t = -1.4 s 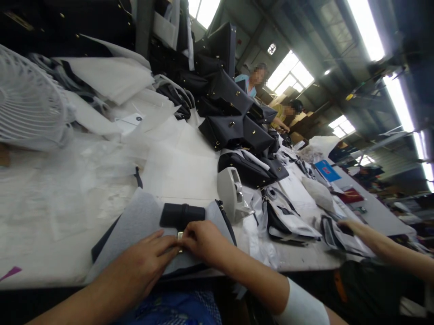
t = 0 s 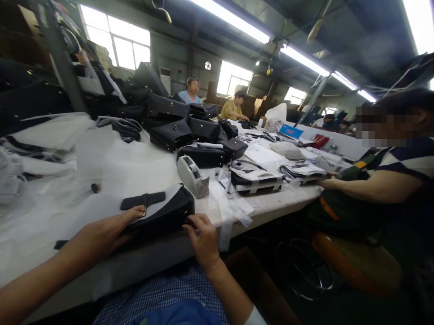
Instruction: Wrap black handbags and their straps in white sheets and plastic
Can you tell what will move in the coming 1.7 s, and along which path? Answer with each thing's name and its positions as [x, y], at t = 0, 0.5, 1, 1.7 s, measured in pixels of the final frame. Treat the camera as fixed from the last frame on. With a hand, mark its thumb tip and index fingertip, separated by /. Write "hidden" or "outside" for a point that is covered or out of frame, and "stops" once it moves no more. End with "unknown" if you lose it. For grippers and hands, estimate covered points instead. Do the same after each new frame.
black handbag with gold clasp: [141, 217] [143, 216] [142, 218] [132, 219]
left hand: [128, 231]/[142, 212] [128, 232]/[142, 213] [119, 236]/[140, 213] [95, 244]/[109, 217]
right hand: [187, 225]/[186, 219] [187, 253]/[186, 257] [174, 242]/[164, 230] [161, 231]/[147, 208]

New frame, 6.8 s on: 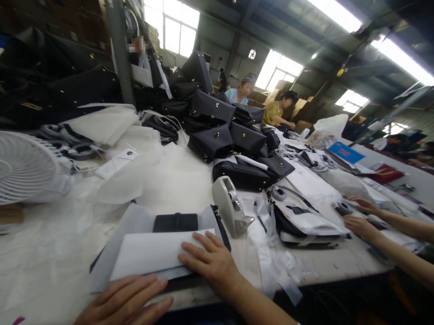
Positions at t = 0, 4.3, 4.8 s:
black handbag with gold clasp: [166, 246] [169, 193] [168, 200]
left hand: [150, 299]/[167, 283] [150, 212]/[148, 198] [144, 221]/[146, 201]
right hand: [193, 264]/[180, 258] [187, 231]/[191, 214] [193, 232]/[194, 218]

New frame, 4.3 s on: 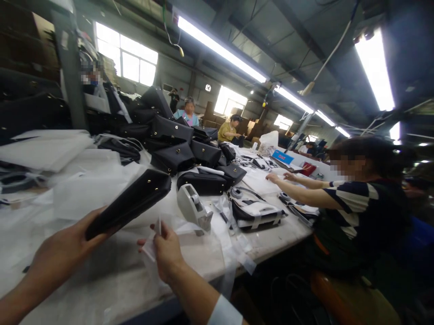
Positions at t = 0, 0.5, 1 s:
black handbag with gold clasp: [130, 202] [130, 208] [132, 211]
left hand: [110, 220]/[107, 211] [104, 230]/[105, 214] [102, 232]/[105, 215]
right hand: [151, 233]/[155, 220] [158, 234]/[158, 223] [155, 260]/[149, 250]

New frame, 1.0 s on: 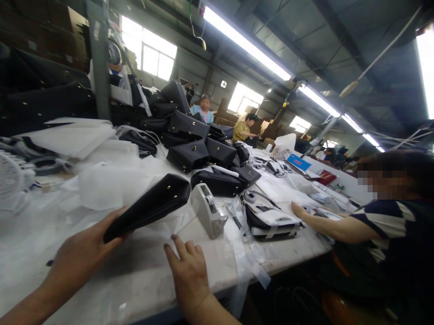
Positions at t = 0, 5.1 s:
black handbag with gold clasp: [149, 207] [150, 242]
left hand: [121, 226]/[124, 208] [128, 255]/[149, 229]

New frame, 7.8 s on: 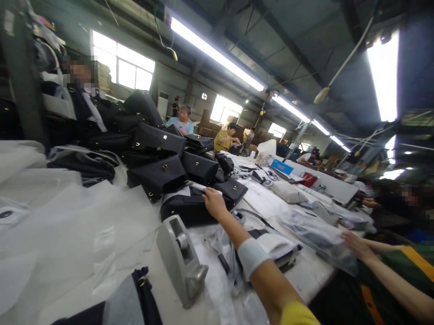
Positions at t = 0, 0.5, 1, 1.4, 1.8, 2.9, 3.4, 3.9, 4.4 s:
clear plastic strip: hidden hidden outside outside outside [108, 267] [124, 255] [96, 296] outside
right hand: [203, 196]/[203, 191] [212, 188]/[215, 184] outside outside outside [109, 272]/[121, 259] [119, 254]/[126, 254] [88, 300]/[80, 310] outside

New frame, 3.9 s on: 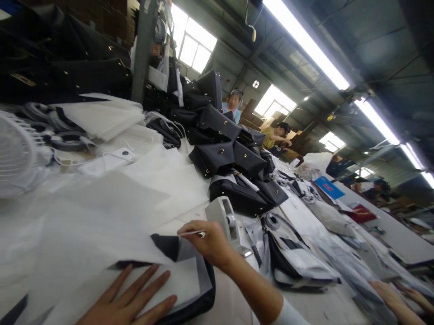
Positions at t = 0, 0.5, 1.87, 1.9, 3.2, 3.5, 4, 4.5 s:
black handbag with gold clasp: [142, 280] [130, 283] [130, 297] [131, 298] [132, 297] [129, 297] stops
thin translucent white wrapping sheet: [102, 275] [87, 263] [63, 300] [63, 300] [58, 306] [53, 307] [56, 300] [67, 292]
white rectangular foam pad: [132, 289] [115, 297] [122, 300] [122, 301] [128, 298] [124, 299] stops
clear plastic strip: [190, 234] [191, 267] [192, 298] [193, 300] [189, 307] [188, 300] [188, 290] [188, 296]
left hand: [128, 308]/[169, 301] [134, 307]/[173, 301] [127, 311]/[176, 303] [127, 313]/[176, 304] [130, 319]/[179, 306] [130, 320]/[178, 306] outside/[180, 310] outside/[183, 320]
right hand: [184, 233]/[179, 237] [205, 302]/[180, 275] outside/[180, 314] outside/[180, 313] outside outside outside outside

